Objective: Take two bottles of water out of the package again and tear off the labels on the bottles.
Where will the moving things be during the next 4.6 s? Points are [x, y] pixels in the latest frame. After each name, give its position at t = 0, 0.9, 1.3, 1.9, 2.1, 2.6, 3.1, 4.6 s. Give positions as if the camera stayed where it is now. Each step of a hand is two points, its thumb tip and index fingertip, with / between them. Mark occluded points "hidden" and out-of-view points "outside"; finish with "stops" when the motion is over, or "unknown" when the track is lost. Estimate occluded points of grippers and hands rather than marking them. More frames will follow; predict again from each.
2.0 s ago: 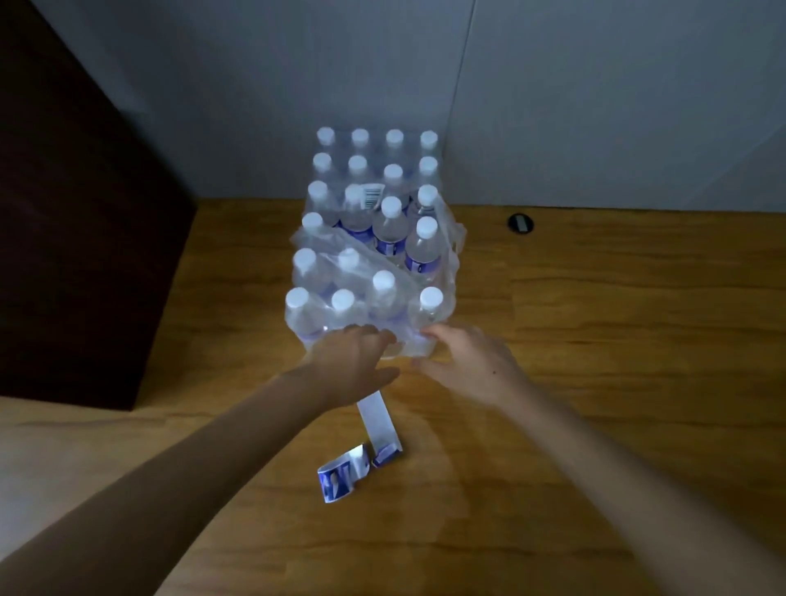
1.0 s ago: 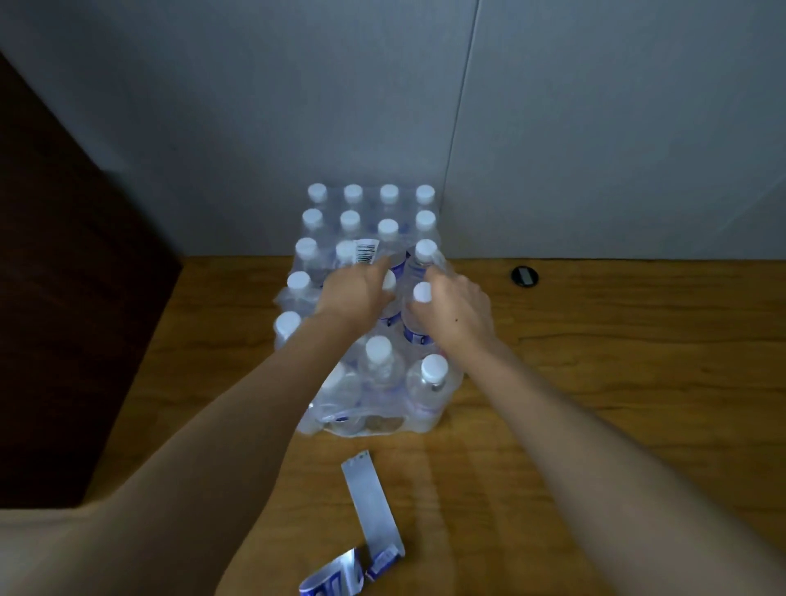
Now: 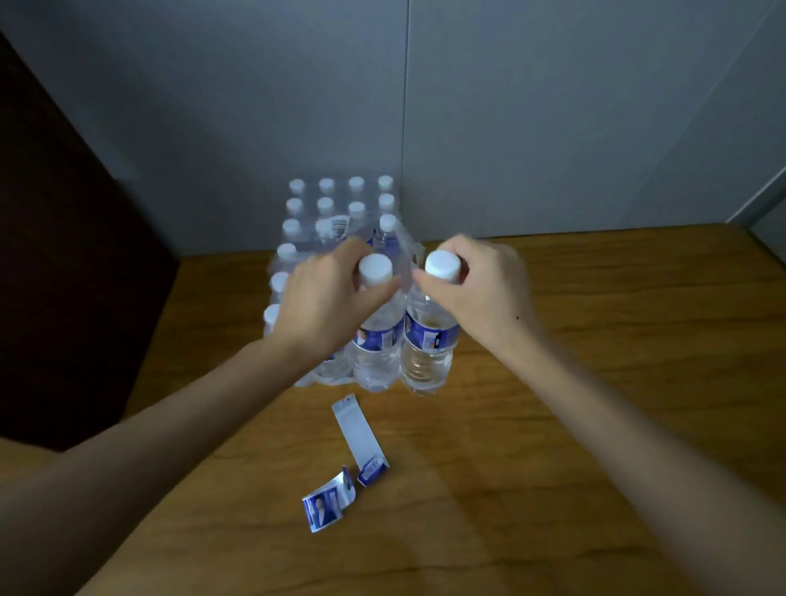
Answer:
clear water bottle with white cap: [377, 328] [408, 393] [410, 392] [394, 364] [393, 358] [380, 367] [374, 369] [381, 376]
clear water bottle with white cap: [431, 327] [448, 391] [432, 403] stops
blue bottle label with portrait: [378, 335] [407, 400] [415, 401] [392, 354] [391, 342] [380, 352] stops
blue bottle label with portrait: [431, 334] [446, 398] [438, 397] stops
left hand: [396, 274]/[371, 270] [419, 402]/[409, 356] [424, 403]/[413, 357] [403, 350]/[384, 304] [396, 361]/[387, 325] [397, 391]/[382, 343] [397, 388]/[364, 336] [401, 393]/[377, 349]
right hand: [412, 272]/[436, 267] [441, 378]/[464, 343] [431, 417]/[442, 376] [379, 382]/[399, 325] [374, 371]/[399, 321] [390, 345]/[389, 330] [401, 340]/[399, 344] [416, 340]/[419, 340]

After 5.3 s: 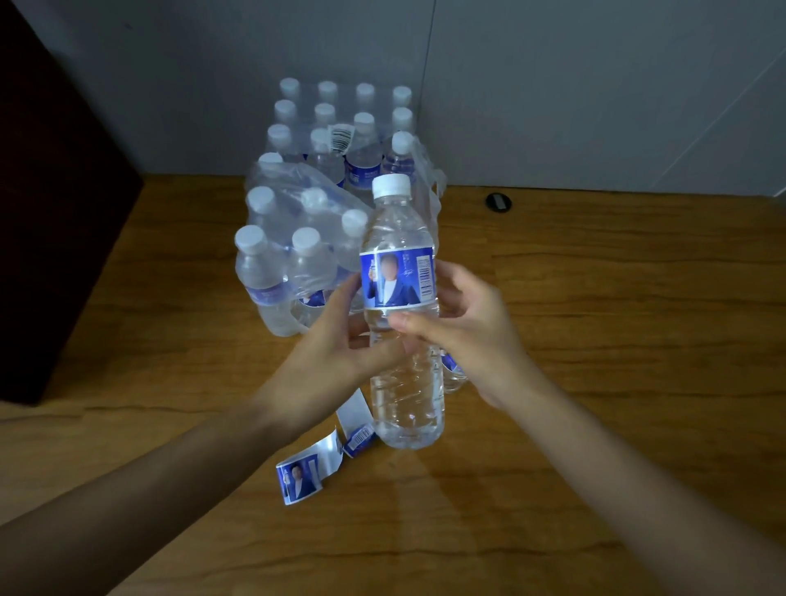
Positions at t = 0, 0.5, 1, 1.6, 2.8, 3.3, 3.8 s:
clear water bottle with white cap: [400, 315] [420, 337] [435, 319] [426, 307] [409, 300] [406, 318] [390, 337]
clear water bottle with white cap: [453, 370] [453, 370] [453, 370] [453, 370] [453, 370] [453, 370] [477, 350]
blue bottle label with portrait: [398, 279] [412, 299] [404, 298] [394, 305] [305, 383] stops
left hand: [422, 340]/[394, 268] [395, 307]/[405, 261] [371, 288]/[362, 298] [410, 291]/[396, 307] [412, 311]/[375, 240] [426, 337]/[400, 271] [411, 355]/[387, 294]
right hand: [387, 321]/[408, 260] [432, 347]/[415, 286] [429, 343]/[434, 265] [391, 322]/[428, 235] [387, 334]/[428, 246] [461, 325]/[468, 286] [461, 331]/[483, 320]

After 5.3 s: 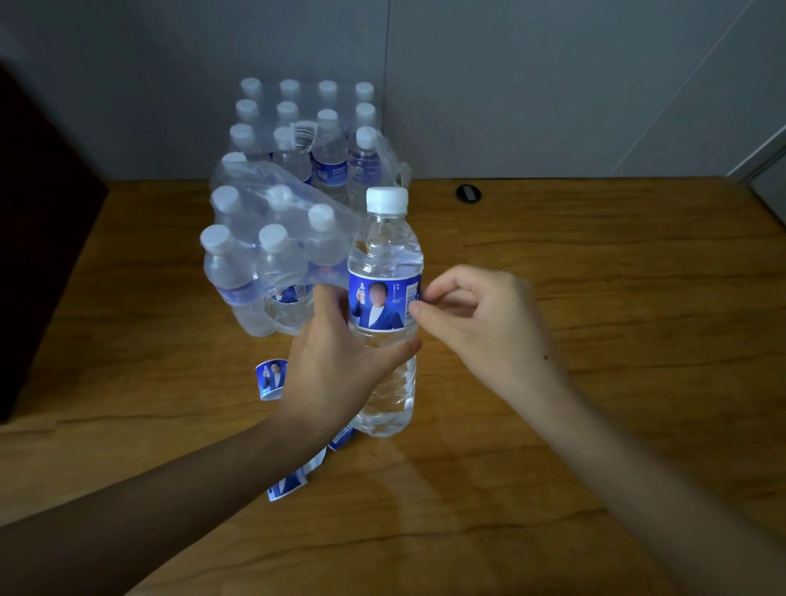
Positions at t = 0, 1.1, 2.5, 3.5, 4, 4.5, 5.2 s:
clear water bottle with white cap: [384, 316] [372, 323] [387, 330] [416, 348] [441, 316] [430, 328] [426, 319]
blue bottle label with portrait: [384, 302] [373, 310] [386, 308] [411, 322] [398, 301] [402, 306] [389, 315]
left hand: [423, 342]/[366, 300] [410, 347]/[352, 305] [420, 354]/[370, 306] [363, 323]/[405, 276] [360, 307]/[344, 305] [404, 310]/[406, 320] [386, 320]/[376, 337]
right hand: [409, 306]/[417, 303] [415, 311]/[409, 318] [427, 275]/[404, 290] [429, 363]/[399, 294] [421, 334]/[438, 263] [408, 341]/[423, 270] [390, 343]/[422, 245]

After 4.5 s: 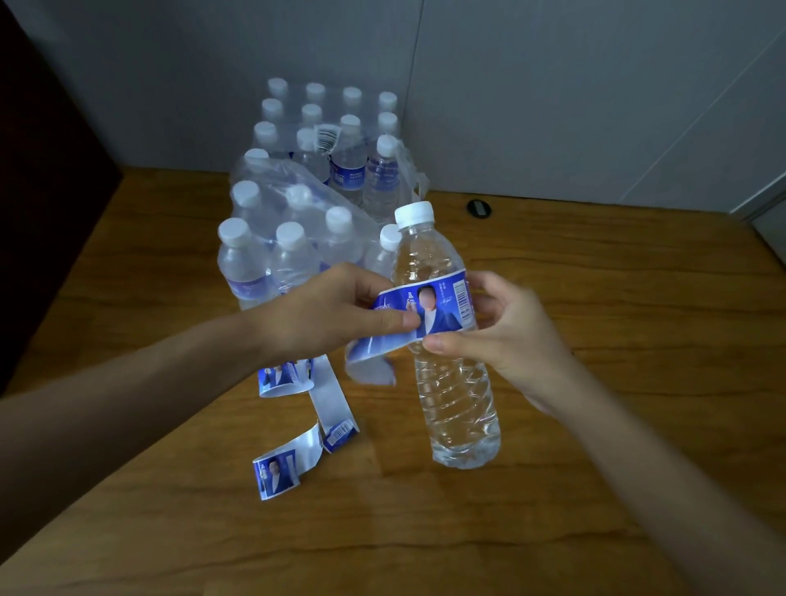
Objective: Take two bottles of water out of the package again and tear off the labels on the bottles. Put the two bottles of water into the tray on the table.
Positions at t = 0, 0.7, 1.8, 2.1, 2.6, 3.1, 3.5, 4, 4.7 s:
clear water bottle with white cap: [371, 318] [371, 318] [371, 318] [371, 318] [371, 318] [375, 306] [379, 299] hidden hidden
clear water bottle with white cap: [442, 337] [438, 328] [455, 311] [450, 318] [424, 320] [420, 321] [422, 318] hidden hidden
blue bottle label with portrait: [415, 313] [401, 321] [382, 373] [309, 410] [268, 432] stops
left hand: [421, 317]/[419, 327] [401, 326]/[389, 341] [388, 357]/[380, 367] [315, 404]/[327, 373] [363, 358]/[348, 289] [392, 339]/[370, 281] [399, 326]/[379, 283] unknown
right hand: [420, 348]/[438, 279] [402, 349]/[439, 255] [429, 333]/[477, 244] [419, 347]/[477, 257] [393, 338]/[439, 285] [389, 332]/[423, 285] [391, 328]/[419, 288] unknown

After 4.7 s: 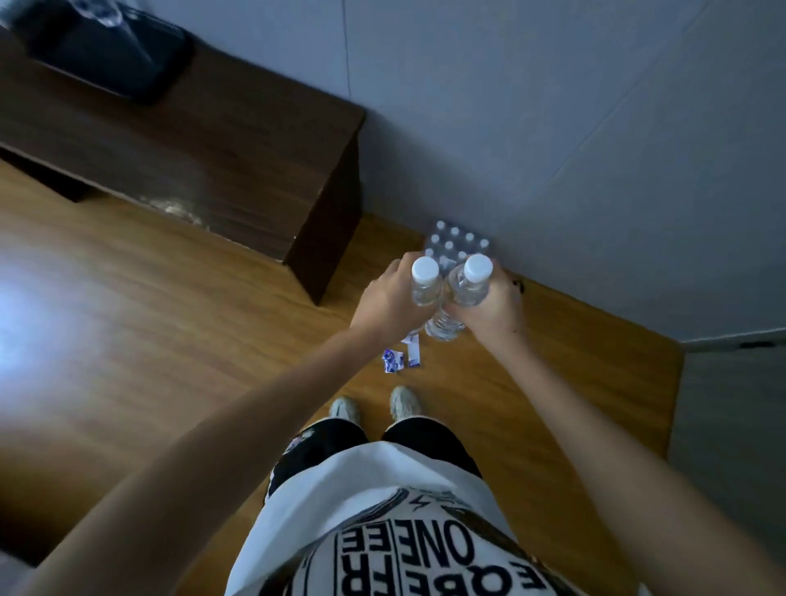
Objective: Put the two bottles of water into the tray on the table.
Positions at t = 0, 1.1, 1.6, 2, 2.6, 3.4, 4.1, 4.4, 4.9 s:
clear water bottle with white cap: [427, 292] outside outside outside outside outside outside outside outside
clear water bottle with white cap: [463, 292] [2, 326] outside outside outside outside [4, 29] outside outside
left hand: [441, 303]/[424, 265] [2, 366]/outside outside outside outside outside outside outside outside
right hand: [438, 303]/[460, 274] outside outside outside outside outside outside/[9, 13] outside outside

